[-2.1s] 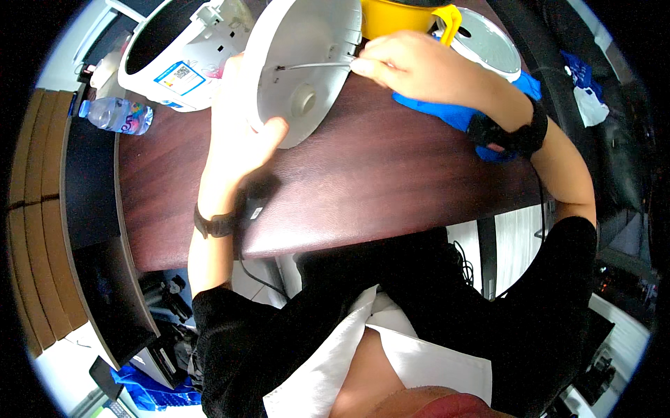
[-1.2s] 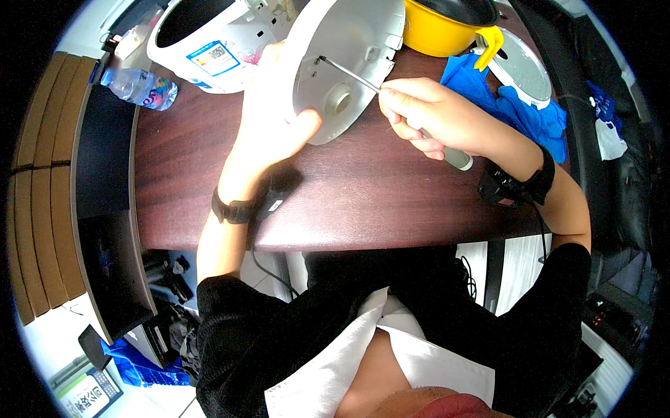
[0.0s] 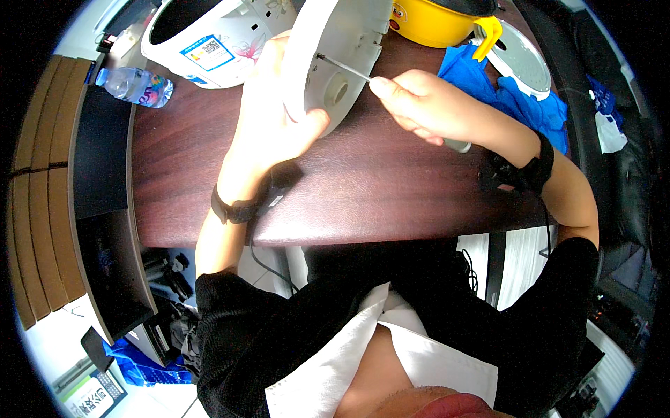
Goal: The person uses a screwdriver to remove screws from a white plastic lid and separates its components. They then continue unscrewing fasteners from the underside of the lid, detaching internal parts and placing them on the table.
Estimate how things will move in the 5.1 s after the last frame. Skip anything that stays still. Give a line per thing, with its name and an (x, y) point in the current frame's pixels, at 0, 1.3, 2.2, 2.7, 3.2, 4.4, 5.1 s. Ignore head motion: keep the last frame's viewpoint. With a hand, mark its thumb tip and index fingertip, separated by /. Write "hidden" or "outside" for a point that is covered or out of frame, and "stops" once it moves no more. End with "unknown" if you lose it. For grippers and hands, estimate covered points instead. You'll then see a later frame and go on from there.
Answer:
gray-handled screwdriver: (396, 94) (392, 77) (389, 69) (388, 68) (398, 83) (398, 93) (396, 54)
right hand: (372, 84)/(408, 118) (356, 77)/(365, 74) (355, 72)/(382, 76) (353, 69)/(387, 72) (354, 65)/(426, 102) (354, 72)/(420, 111) (365, 57)/(417, 73)

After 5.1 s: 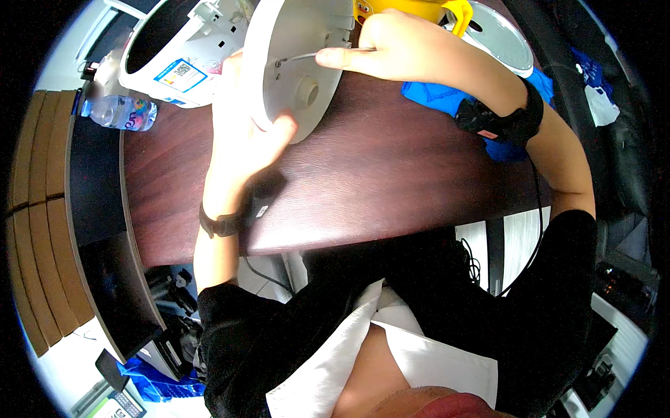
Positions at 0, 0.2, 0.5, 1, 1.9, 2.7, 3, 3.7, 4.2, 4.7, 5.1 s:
white plastic lid: (298, 63) (294, 64) (294, 62) (293, 63) (292, 63) (295, 60) (295, 58) (291, 62) (293, 61) (293, 60) (319, 74)
gray-handled screwdriver: (361, 50) (367, 60) (363, 79) (362, 92) (359, 91) (360, 62) (362, 87) (357, 92) (360, 45) (368, 92) (383, 110)
small metal screw: (278, 64) (272, 62) (277, 62) (279, 60) (278, 61) (276, 60) (278, 60) (276, 61) (279, 62) (277, 62) (297, 78)
left hand: (282, 112)/(268, 52) (282, 112)/(265, 51) (286, 111)/(268, 48) (289, 112)/(272, 49) (286, 111)/(262, 53) (285, 110)/(266, 47) (284, 110)/(269, 45) (286, 112)/(270, 45) (288, 112)/(266, 51) (288, 111)/(267, 48) (299, 133)/(281, 65)
right hand: (329, 59)/(387, 66) (329, 56)/(403, 80) (322, 69)/(396, 91) (320, 69)/(392, 103) (314, 73)/(383, 103) (323, 63)/(394, 79) (318, 70)/(389, 95) (314, 71)/(386, 101) (321, 65)/(377, 49) (327, 67)/(397, 103) (348, 83)/(420, 129)

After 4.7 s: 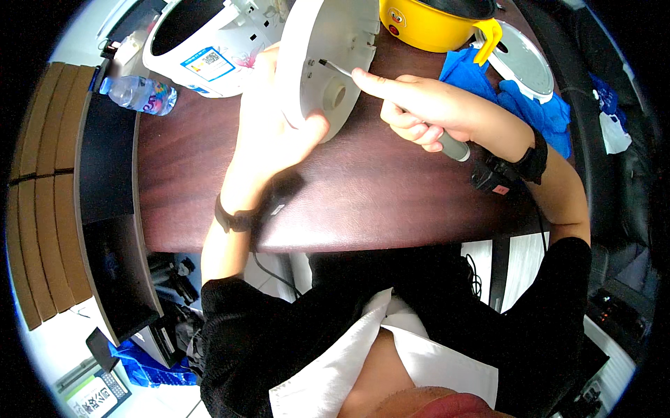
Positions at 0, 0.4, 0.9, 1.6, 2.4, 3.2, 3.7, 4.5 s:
white plastic lid: (327, 63) (353, 81) (354, 83) (350, 79) (344, 81) (349, 76) stops
gray-handled screwdriver: (398, 104) (412, 124) (409, 134) (417, 86) (402, 125) (421, 99) (408, 123) (412, 130)
small metal screw: (311, 63) (331, 83) (335, 87) (340, 87) (327, 79) (335, 83) (333, 82) (341, 89)
left hand: (317, 114)/(302, 47) (327, 137)/(316, 67) (331, 141)/(319, 67) (331, 143)/(318, 69) (327, 128)/(311, 66) (333, 136)/(320, 68) (328, 130)/(318, 67) (333, 139)/(321, 75)
right hand: (360, 74)/(425, 118) (380, 94)/(445, 146) (378, 100)/(442, 155) (378, 103)/(432, 102) (371, 92)/(437, 143) (387, 91)/(446, 124) (376, 96)/(439, 145) (373, 108)/(437, 151)

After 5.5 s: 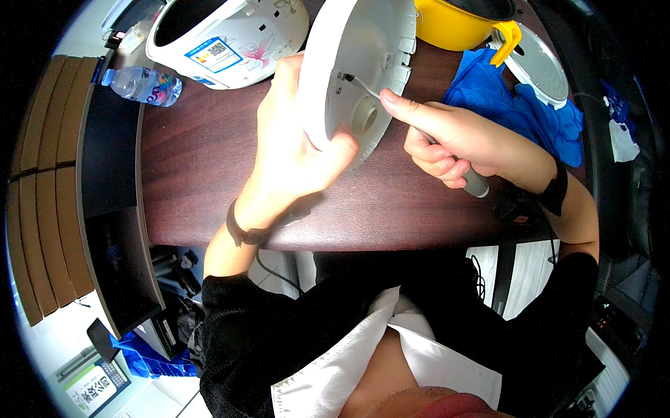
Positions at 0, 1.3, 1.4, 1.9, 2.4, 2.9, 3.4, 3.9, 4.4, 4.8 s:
white plastic lid: (356, 76) (355, 74) (354, 74) (359, 74) (354, 70) (352, 67) (350, 65) (352, 63) (340, 73) (324, 73)
gray-handled screwdriver: (419, 130) (417, 129) (416, 129) (430, 83) (399, 82) (388, 78) (384, 79) (392, 74) (445, 97) (465, 90)
small metal screw: (341, 75) (339, 75) (338, 75) (345, 80) (338, 77) (337, 72) (332, 76) (336, 76) (425, 113) (428, 104)
left hand: (343, 125)/(326, 63) (337, 125)/(323, 62) (338, 125)/(323, 62) (342, 135)/(330, 62) (336, 124)/(323, 63) (337, 118)/(322, 66) (336, 119)/(318, 68) (338, 120)/(321, 66) (323, 106)/(301, 56) (306, 98)/(288, 53)
right hand: (387, 92)/(452, 152) (387, 93)/(449, 150) (386, 92)/(448, 149) (388, 97)/(446, 95) (357, 93)/(364, 103) (346, 72)/(344, 97) (342, 75)/(338, 90) (346, 74)/(339, 81) (426, 113)/(436, 113) (441, 89)/(449, 96)

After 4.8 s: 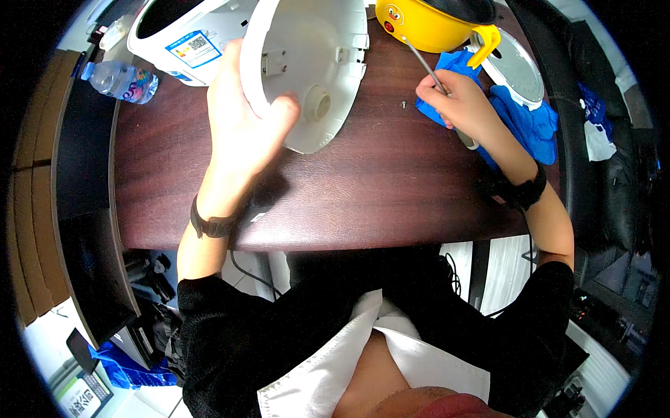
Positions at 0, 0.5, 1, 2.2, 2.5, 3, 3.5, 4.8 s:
white plastic lid: (305, 68) (293, 66) (233, 70) (293, 48) (302, 53) (301, 52) (307, 49) (310, 53)
gray-handled screwdriver: (442, 90) (404, 106) (411, 103) (361, 116) (359, 121) (358, 129) (361, 127) (366, 128)
left hand: (285, 92)/(270, 47) (260, 94)/(249, 49) (184, 110)/(167, 63) (267, 89)/(250, 35) (279, 95)/(259, 42) (285, 96)/(264, 39) (301, 99)/(278, 37) (306, 101)/(280, 39)
right hand: (418, 89)/(425, 96) (386, 115)/(399, 123) (396, 112)/(404, 103) (345, 96)/(372, 140) (342, 100)/(368, 141) (341, 102)/(369, 143) (338, 95)/(376, 140) (338, 94)/(379, 140)

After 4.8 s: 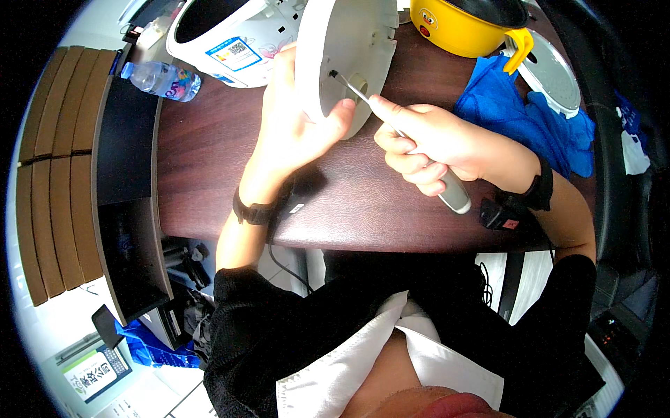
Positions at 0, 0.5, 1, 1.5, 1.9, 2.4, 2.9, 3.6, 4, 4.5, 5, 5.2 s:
white plastic lid: (345, 61) (348, 61) (349, 66) (337, 66) (335, 61) (334, 64) (334, 64) (330, 62) (334, 67) stops
gray-handled screwdriver: (402, 135) (409, 102) (401, 124) (401, 96) (416, 102) (390, 133) (401, 106) (390, 128) (402, 94) (398, 131) (398, 118) (406, 83)
left hand: (344, 107)/(316, 47) (347, 110)/(321, 51) (295, 79)/(302, 58) (307, 73)/(306, 51) (299, 73)/(299, 51) (296, 76)/(292, 52) (313, 80)/(306, 54) (300, 76)/(296, 53) (313, 78)/(309, 58) (305, 78)/(299, 56) (310, 76)/(301, 53) (307, 79)/(298, 58)
right hand: (374, 101)/(414, 147) (379, 92)/(419, 115) (367, 106)/(416, 147) (374, 103)/(404, 102) (379, 85)/(416, 112) (356, 105)/(398, 145) (369, 107)/(402, 114) (353, 104)/(401, 142) (373, 97)/(406, 101) (362, 102)/(409, 142) (359, 109)/(393, 124) (369, 92)/(406, 92)

